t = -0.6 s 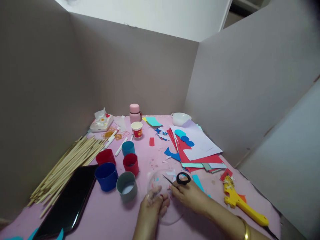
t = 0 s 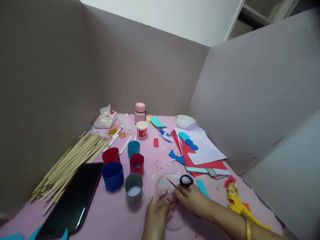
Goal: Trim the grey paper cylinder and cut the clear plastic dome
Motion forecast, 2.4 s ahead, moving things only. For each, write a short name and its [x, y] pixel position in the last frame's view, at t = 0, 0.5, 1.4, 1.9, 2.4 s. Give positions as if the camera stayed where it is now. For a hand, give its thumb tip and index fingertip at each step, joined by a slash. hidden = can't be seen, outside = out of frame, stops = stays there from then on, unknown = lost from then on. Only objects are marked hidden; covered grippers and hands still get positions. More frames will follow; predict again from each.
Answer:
clear plastic dome: [171, 200] [173, 202] [180, 205] [181, 202] [177, 195]
black-handled scissors: [182, 187] [195, 191] [206, 221] [210, 211] [224, 190]
left hand: [170, 195]/[166, 191] [175, 196]/[171, 190] [179, 200]/[178, 192] [179, 197]/[176, 188] [172, 190]/[167, 181]
right hand: [174, 192]/[176, 196] [184, 191]/[180, 201] [200, 209]/[196, 212] [195, 205]/[198, 221] [205, 179]/[200, 184]

